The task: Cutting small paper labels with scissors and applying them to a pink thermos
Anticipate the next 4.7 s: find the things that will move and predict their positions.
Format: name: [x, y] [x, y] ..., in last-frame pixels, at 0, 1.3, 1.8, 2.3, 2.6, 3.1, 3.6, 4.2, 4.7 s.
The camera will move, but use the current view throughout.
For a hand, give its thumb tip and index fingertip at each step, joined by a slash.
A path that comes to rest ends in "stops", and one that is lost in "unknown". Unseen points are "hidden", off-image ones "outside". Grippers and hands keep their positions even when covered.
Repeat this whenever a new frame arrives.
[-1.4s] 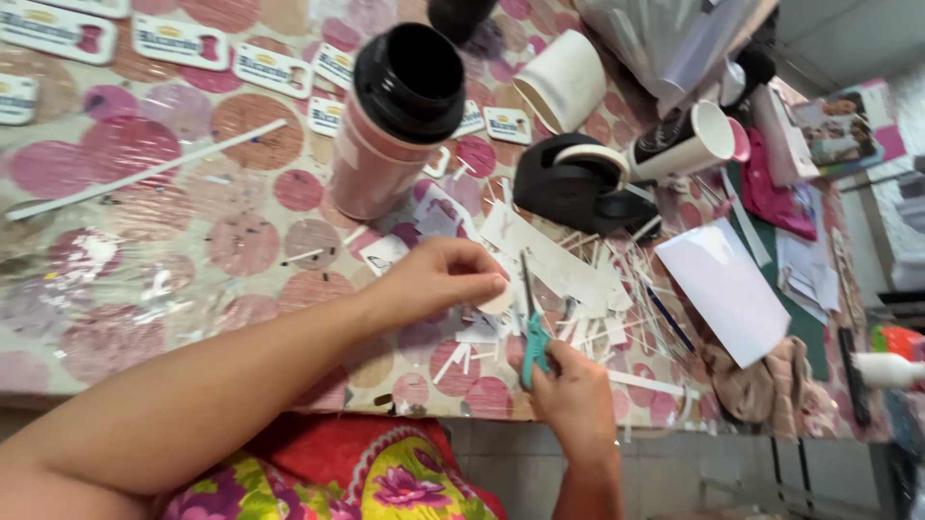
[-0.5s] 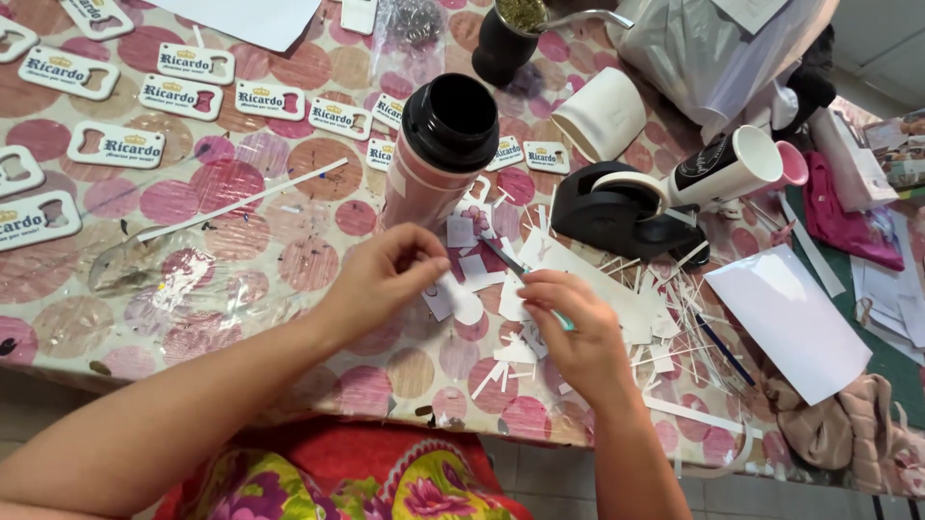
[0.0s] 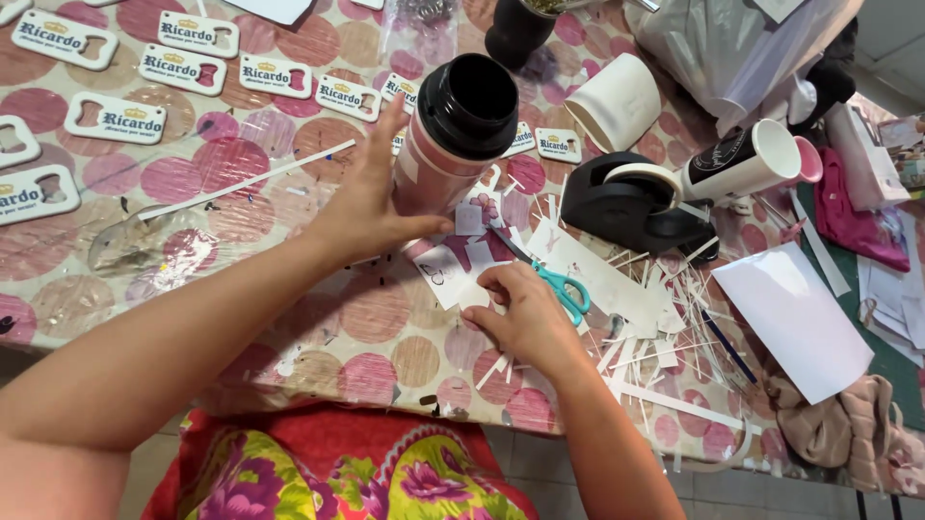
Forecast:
pink thermos with black neck: [448, 147] [443, 139] [449, 142] [456, 142] [458, 141] [461, 142] [431, 103] [418, 99] [440, 122]
round white paper label: [474, 299] [546, 195] [466, 233] [458, 235] [459, 234] [461, 233] [421, 327] [402, 345] [402, 345]
butterfly-print paper label: [442, 274] [442, 274] [442, 274] [442, 274] [442, 274] [442, 274] [442, 274] [433, 262] [462, 210]
left hand: [451, 232]/[398, 90] [432, 147]/[449, 135] [434, 161]/[441, 138] [462, 225]/[443, 151] [468, 234]/[448, 148] [463, 236]/[452, 153] [442, 176]/[422, 115] [436, 167]/[408, 106] [411, 142]/[427, 122]
right hand: [471, 316]/[483, 284] [563, 196]/[575, 183] [480, 229]/[488, 213] [471, 232]/[486, 214] [473, 231]/[488, 215] [474, 232]/[490, 218] [423, 323]/[423, 309] [438, 294]/[444, 277] [488, 225]/[490, 216]

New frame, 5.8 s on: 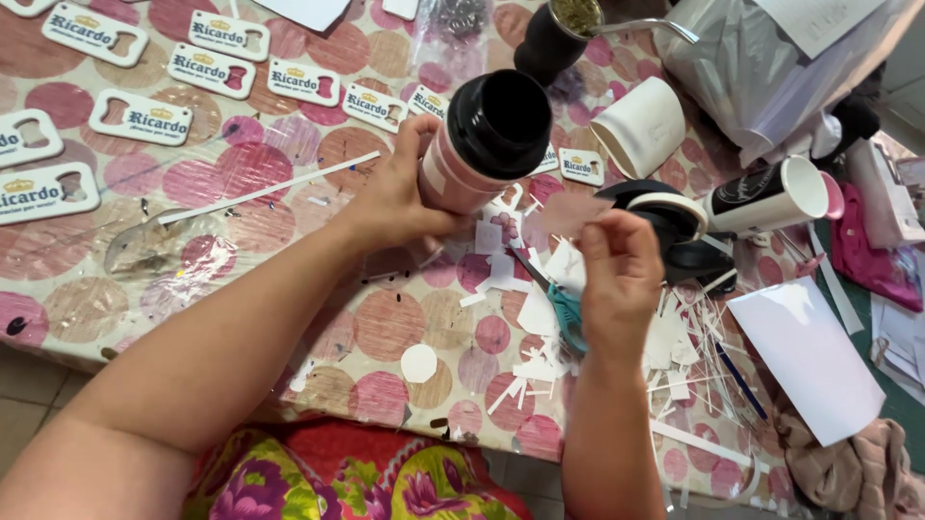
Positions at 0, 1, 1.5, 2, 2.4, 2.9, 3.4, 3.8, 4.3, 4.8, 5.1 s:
teal-handled scissors: [558, 300] [569, 308] [595, 316] [538, 377] [541, 372] [540, 368] [620, 342] [601, 335] [524, 369] [525, 364] [526, 360]
butterfly-print paper label: [567, 220] [560, 299] [547, 281] [535, 281] [533, 287] [535, 287] [531, 329] [521, 313] [505, 277] stops
left hand: [466, 225]/[445, 127] [524, 300]/[531, 283] [519, 298]/[528, 275] [520, 301]/[530, 281] [522, 310]/[532, 290] [524, 311]/[533, 289] [516, 346]/[546, 278] [525, 333]/[525, 334] [524, 291]/[520, 300] [526, 296]/[507, 310] [527, 295]/[507, 311]
right hand: [586, 224]/[592, 219] [594, 338]/[605, 323] [598, 353]/[604, 339] [525, 415]/[511, 416] [530, 406]/[517, 412] [523, 403]/[516, 414] [543, 348]/[582, 316] [530, 338]/[566, 322] [507, 404]/[492, 408] [506, 400]/[494, 407] [506, 396]/[498, 409]

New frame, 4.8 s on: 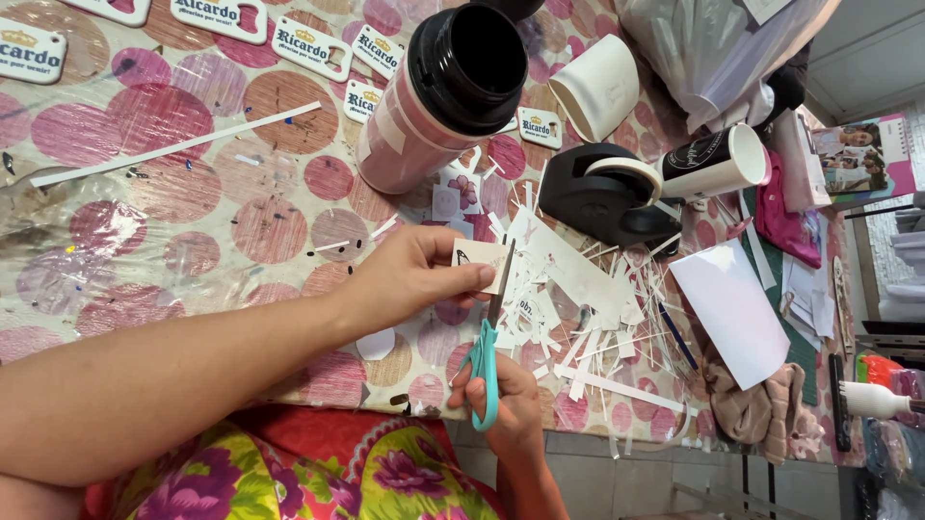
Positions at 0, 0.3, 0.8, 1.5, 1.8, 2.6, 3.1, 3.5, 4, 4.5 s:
teal-handled scissors: [487, 339] [488, 335] [581, 313] [492, 356] [493, 356] [520, 345] [498, 360] [497, 365] stops
butterfly-print paper label: [480, 264] [479, 263] [489, 296] [485, 281] [485, 285] [478, 287] [476, 293] [474, 309] stops
left hand: [492, 273]/[472, 288] [494, 271]/[472, 289] [489, 313]/[493, 307] [489, 287]/[467, 297] [492, 290]/[465, 301] [479, 291]/[469, 276] [483, 305]/[454, 303] [478, 324]/[439, 306] [476, 329]/[447, 320] [475, 328]/[441, 312]
right hand: [470, 378]/[457, 385] [469, 373]/[460, 386] [502, 316]/[545, 289] [478, 396]/[463, 396] [479, 396]/[463, 398] [504, 386]/[483, 386] [489, 406]/[470, 408] [493, 411]/[474, 414] stops

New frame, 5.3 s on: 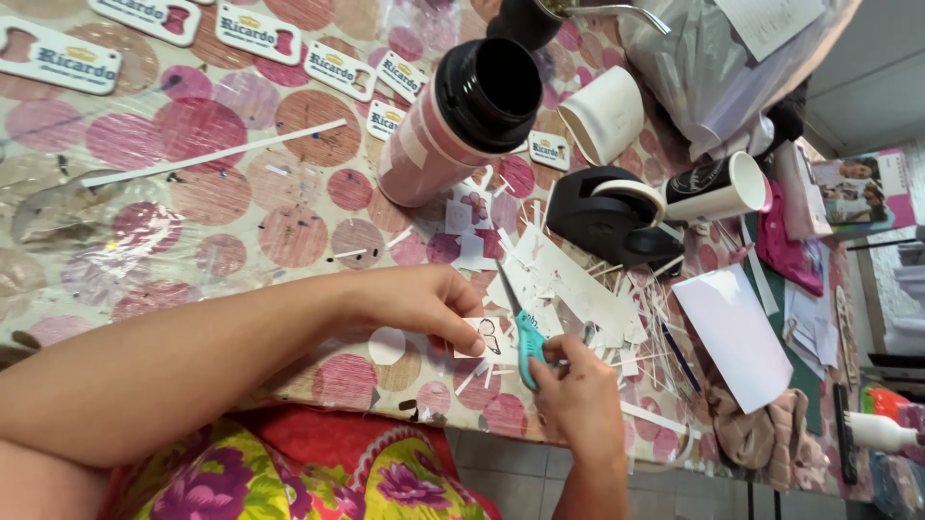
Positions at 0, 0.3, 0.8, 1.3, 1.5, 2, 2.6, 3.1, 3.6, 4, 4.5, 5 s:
pink thermos with black neck: [451, 130] [451, 130] [460, 129] [444, 121] [462, 137] [473, 141] [476, 142] [475, 143] [474, 144] [476, 146] [477, 144] [477, 138]
butterfly-print paper label: [483, 337] [481, 335] [628, 182] [523, 211] [490, 224] [456, 240] stops
left hand: [482, 351]/[466, 350] [479, 355]/[469, 352] [453, 221]/[408, 74] [453, 167]/[445, 125] [452, 162]/[462, 133] [457, 196]/[459, 146] [464, 239]/[461, 143] [464, 235]/[459, 144] [462, 235]/[457, 146] [465, 251]/[458, 143] [465, 258]/[462, 147] [463, 257]/[455, 139]
right hand: [535, 362]/[546, 360] [507, 347]/[490, 335] [647, 196]/[654, 194] [537, 219]/[549, 201] [505, 232]/[523, 206] [475, 245]/[501, 230] [476, 247]/[503, 238] [474, 247]/[498, 242] [471, 247]/[496, 242] [474, 250]/[500, 244] [471, 252]/[498, 247] [526, 233]/[548, 233]

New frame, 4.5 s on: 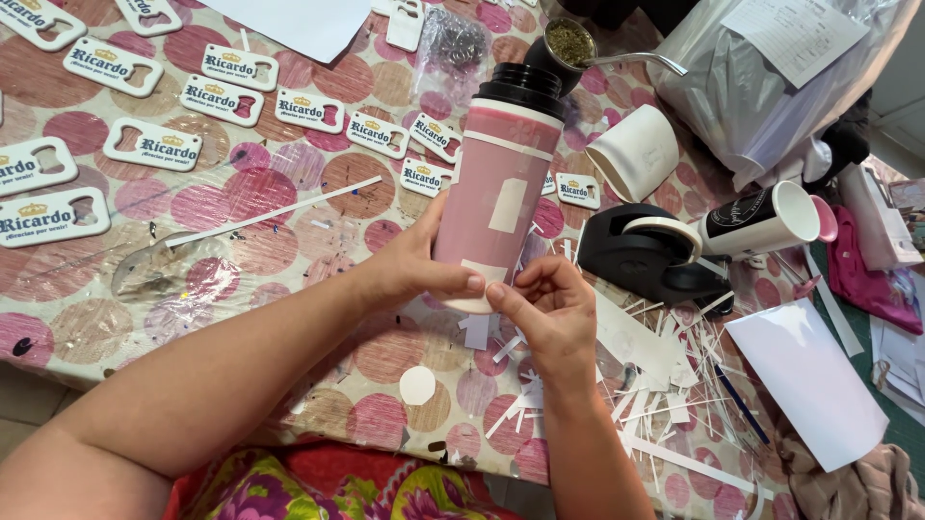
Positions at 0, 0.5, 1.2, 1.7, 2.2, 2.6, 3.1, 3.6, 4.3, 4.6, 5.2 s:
pink thermos with black neck: [496, 188] [495, 183] [731, 183] [773, 211] [804, 252] [800, 253] [780, 225] [774, 226] [602, 175] [581, 178] [590, 174]
butterfly-print paper label: [483, 280] [482, 279] [694, 283] [734, 283] [755, 312] [766, 317] [749, 293] [745, 295] [608, 281] [585, 296] [588, 291]
small piece of clear tape: hidden hidden hidden hidden hidden hidden hidden hidden [642, 303] [597, 290] [614, 299]
left hand: [485, 294]/[483, 192] [482, 293]/[475, 185] [710, 289]/[697, 181] [762, 284]/[748, 207] [787, 317]/[766, 241] [809, 328]/[771, 249] [775, 292]/[748, 222] [766, 295]/[742, 222] [618, 292]/[579, 183] [598, 312]/[559, 186] [600, 302]/[568, 169]
right hand: [494, 288]/[521, 283] [546, 269]/[568, 268] [741, 261]/[731, 255] [724, 268]/[729, 261] [741, 272]/[738, 271] [725, 286]/[728, 277] [737, 281]/[728, 280] [747, 280]/[746, 283] [644, 319]/[648, 313] [605, 293]/[600, 292] [622, 305]/[622, 303]

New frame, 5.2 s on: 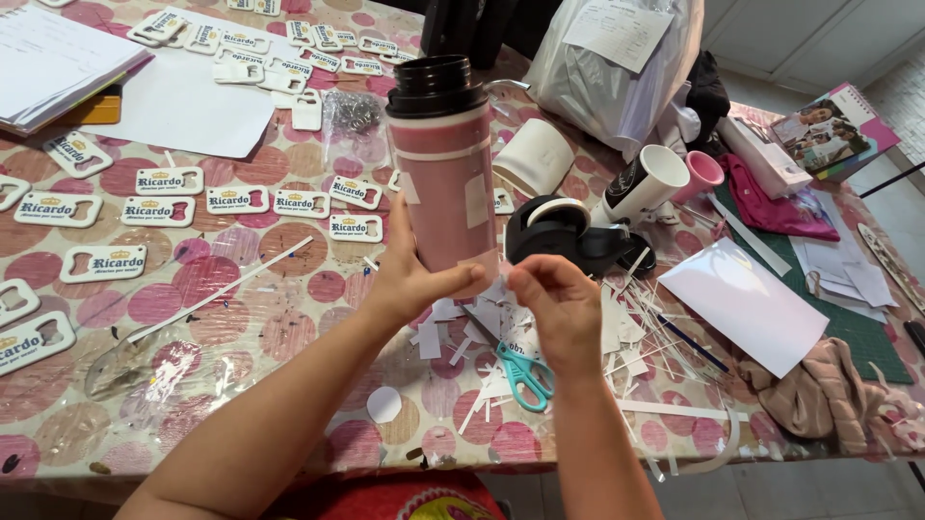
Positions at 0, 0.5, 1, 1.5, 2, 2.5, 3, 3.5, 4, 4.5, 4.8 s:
pink thermos with black neck: [445, 176] [429, 175] [439, 178] [441, 179] [448, 184] [457, 195] [454, 197] [512, 182] [617, 163] [634, 173] [630, 169]
butterfly-print paper label: [477, 269] [469, 255] [473, 256] [474, 257] [474, 264] [470, 276] [471, 275] [511, 267] [612, 226] [620, 237] [619, 231]
small piece of clear tape: [504, 270] [482, 269] [477, 267] [480, 268] [478, 273] [488, 282] hidden hidden hidden hidden hidden
left hand: [486, 274]/[431, 178] [477, 260]/[418, 186] [478, 266]/[419, 179] [467, 267]/[417, 185] [473, 264]/[430, 184] [475, 273]/[450, 199] [473, 280]/[442, 207] [513, 265]/[490, 182] [623, 220]/[598, 166] [642, 234]/[618, 175] [638, 227]/[615, 172]
right hand: [510, 273]/[513, 273] [490, 276]/[491, 278] [478, 284]/[477, 281] [482, 284]/[481, 280] [473, 290]/[484, 285] [493, 281]/[510, 274] [454, 316]/[509, 273] [634, 225]/[635, 218] [615, 224]/[617, 220] [630, 230]/[635, 225] [635, 226]/[635, 226]

